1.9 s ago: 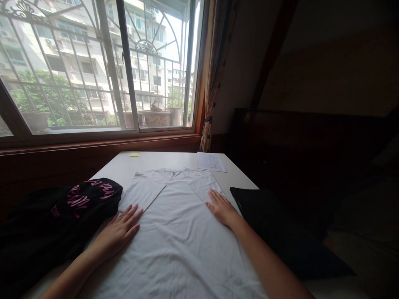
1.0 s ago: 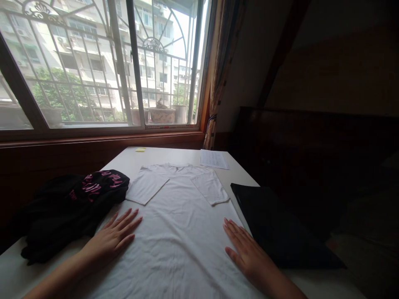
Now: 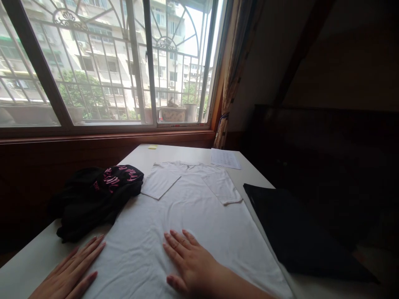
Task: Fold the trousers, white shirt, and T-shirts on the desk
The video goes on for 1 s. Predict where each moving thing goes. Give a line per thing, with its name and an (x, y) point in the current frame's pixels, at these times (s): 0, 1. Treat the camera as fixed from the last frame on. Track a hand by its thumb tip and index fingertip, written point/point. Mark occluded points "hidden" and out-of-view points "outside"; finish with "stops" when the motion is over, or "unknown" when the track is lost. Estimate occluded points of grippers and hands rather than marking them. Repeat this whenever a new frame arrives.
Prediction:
right hand: (170, 285)/(164, 244) (232, 270)/(223, 245)

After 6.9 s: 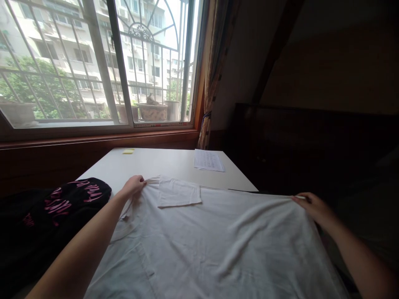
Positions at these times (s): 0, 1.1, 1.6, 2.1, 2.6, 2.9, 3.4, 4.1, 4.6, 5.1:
white T-shirt: (206, 245) (194, 235) (192, 229) (191, 226) (190, 228) (192, 229) (191, 231) (188, 232) (174, 225) (174, 226)
left hand: (147, 183)/(145, 180) (153, 182)/(153, 176) (149, 179)/(148, 174) (148, 178)/(146, 173) (148, 178)/(146, 172) (148, 178)/(146, 172) (147, 178)/(145, 173) (144, 179)/(145, 173) (216, 249)/(241, 244) (225, 249)/(227, 244)
right hand: (293, 196)/(295, 198) (251, 189)/(252, 183) (248, 180)/(245, 179) (244, 180)/(244, 178) (272, 218)/(273, 218) (284, 242)/(280, 228) (285, 247)/(281, 228) (308, 298)/(292, 265) (246, 287)/(234, 254) (279, 244)/(277, 231)

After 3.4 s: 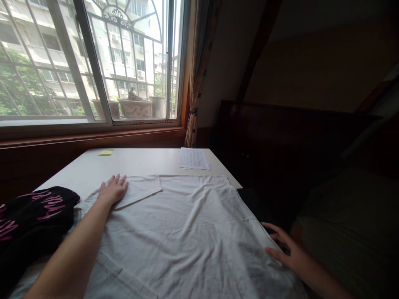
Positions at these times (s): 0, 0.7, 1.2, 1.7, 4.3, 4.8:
white T-shirt: (176, 235) (171, 237) (154, 234) (153, 235) (165, 245) (166, 252)
left hand: (127, 182)/(125, 176) (122, 184)/(123, 177) (198, 258)/(222, 250) (205, 258)/(208, 252) unknown
right hand: (266, 245)/(262, 225) (286, 298)/(272, 264) outside/(214, 263) (260, 243)/(258, 229) (293, 286)/(279, 257) (310, 264)/(299, 244)

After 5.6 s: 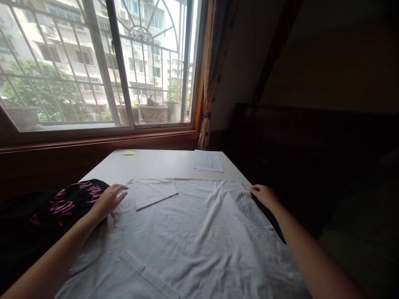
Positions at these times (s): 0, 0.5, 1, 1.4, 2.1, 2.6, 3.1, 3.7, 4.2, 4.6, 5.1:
white T-shirt: (184, 237) (182, 229) (183, 224) (183, 221) (179, 223) (183, 224) (181, 226) (182, 228) (183, 229) (180, 229) (177, 230)
black T-shirt with pink lettering: (50, 221) (50, 221) (50, 221) (50, 221) (50, 221) (50, 221) (50, 221) (42, 229) (42, 231) (41, 228) (41, 225)
left hand: (127, 193)/(128, 190) (139, 183)/(136, 177) (139, 178)/(133, 181) (132, 173)/(130, 176) (132, 175)/(130, 179) (139, 191)/(141, 183) (130, 194)/(133, 186) (100, 203)/(104, 191) (96, 202)/(103, 191) (97, 202)/(103, 191) (100, 201)/(109, 188)
right hand: (251, 190)/(250, 190) (237, 183)/(241, 181) (237, 175)/(238, 176) (238, 171)/(238, 172) (194, 196)/(199, 187) (194, 195)/(199, 185) (198, 193)/(201, 185) (202, 193)/(205, 184) (206, 189)/(211, 182) (196, 194)/(200, 185) (178, 209)/(182, 196)

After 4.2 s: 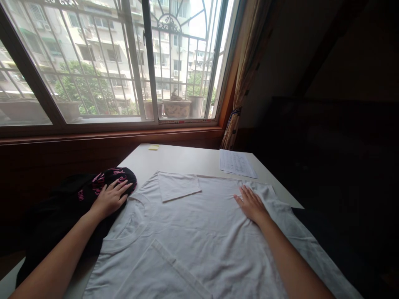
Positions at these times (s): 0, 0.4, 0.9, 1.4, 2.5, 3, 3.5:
black T-shirt with pink lettering: (82, 211) (81, 209) (82, 207) (80, 214) (87, 213) (88, 219) (87, 215)
left hand: (126, 194)/(131, 184) (126, 194)/(131, 183) (130, 194)/(138, 182) (119, 179)/(107, 175) (94, 189)/(79, 187) (95, 197)/(89, 192) (82, 191)/(85, 197)
right hand: (235, 195)/(240, 188) (224, 200)/(228, 190) (205, 215)/(209, 200) (199, 221)/(201, 204) (201, 221)/(201, 206) unknown

